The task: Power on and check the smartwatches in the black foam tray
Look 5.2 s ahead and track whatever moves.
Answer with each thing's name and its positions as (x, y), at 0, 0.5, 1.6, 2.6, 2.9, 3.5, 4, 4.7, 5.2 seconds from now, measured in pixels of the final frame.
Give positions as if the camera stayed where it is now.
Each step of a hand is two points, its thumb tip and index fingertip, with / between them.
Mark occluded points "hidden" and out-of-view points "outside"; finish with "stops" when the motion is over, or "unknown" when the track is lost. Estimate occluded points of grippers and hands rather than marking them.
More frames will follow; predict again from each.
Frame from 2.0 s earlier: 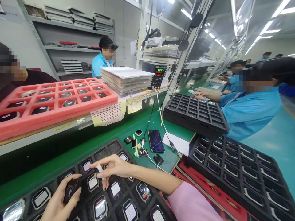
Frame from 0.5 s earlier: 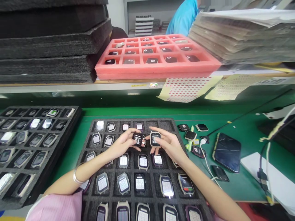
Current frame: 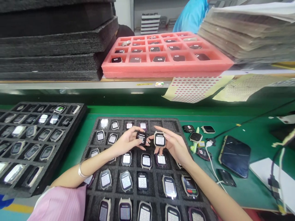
black smartwatch: (142, 138) (141, 139) (138, 140) (137, 137) (135, 136) (134, 135) (140, 135) (144, 141) (147, 145)
silver smartwatch: (160, 139) (160, 140) (162, 142) (162, 143) (160, 142) (159, 140) (159, 138) (156, 135) (152, 134)
left hand: (144, 140)/(144, 131) (144, 138)/(144, 132) (143, 143)/(146, 135) (140, 140)/(144, 133) (140, 139)/(143, 131) (139, 138)/(141, 130) (142, 142)/(144, 126) (147, 150)/(148, 133) (148, 152)/(153, 138)
right hand: (162, 134)/(154, 126) (162, 134)/(154, 126) (165, 134)/(155, 127) (165, 136)/(155, 128) (163, 135)/(154, 128) (161, 134)/(153, 127) (161, 132)/(155, 125) (157, 137)/(152, 139) (145, 144)/(144, 142)

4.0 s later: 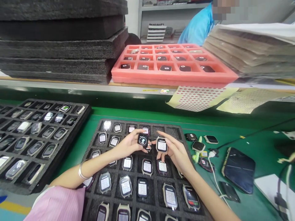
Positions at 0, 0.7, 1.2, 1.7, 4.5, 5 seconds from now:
black smartwatch: (143, 141) (146, 146) (149, 151) (149, 152) hidden hidden
silver smartwatch: (162, 145) (159, 142) (155, 140) (155, 141) (147, 150) (149, 151)
left hand: (145, 148)/(147, 132) (150, 156)/(151, 139) (151, 159)/(156, 144) (151, 161)/(156, 145) unknown
right hand: (165, 139)/(158, 131) (160, 144)/(154, 145) (147, 150)/(147, 148) (149, 148)/(147, 148) (148, 169)/(144, 162) (150, 171)/(145, 164)

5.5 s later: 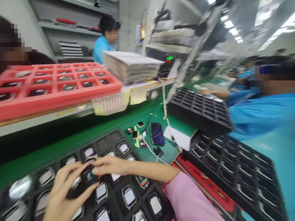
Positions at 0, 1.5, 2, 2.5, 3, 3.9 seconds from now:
black smartwatch: (88, 177) (84, 171) (88, 169) (88, 171) (88, 171) (71, 169)
silver smartwatch: (91, 161) (92, 150) (91, 153) (92, 153) (91, 153) (98, 153)
left hand: (91, 180)/(88, 164) (88, 177)/(86, 159) (92, 174)/(91, 156) (93, 176)/(91, 156) (94, 177)/(92, 157) (76, 181)/(77, 156)
right hand: (89, 174)/(90, 176) (90, 157)/(85, 158) (85, 169)/(84, 167) (86, 169)/(84, 166) (86, 167)/(87, 168) (94, 150)/(91, 143)

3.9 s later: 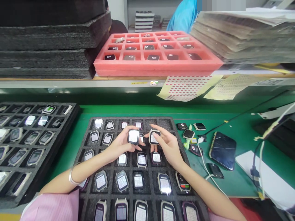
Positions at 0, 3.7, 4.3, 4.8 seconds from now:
black smartwatch: (134, 137) hidden (116, 163) (112, 155)
silver smartwatch: (155, 137) (146, 156) (153, 160) (148, 162)
right hand: (154, 133)/(150, 124) (146, 171)/(146, 127) (152, 159)/(148, 136) (147, 171)/(146, 139)

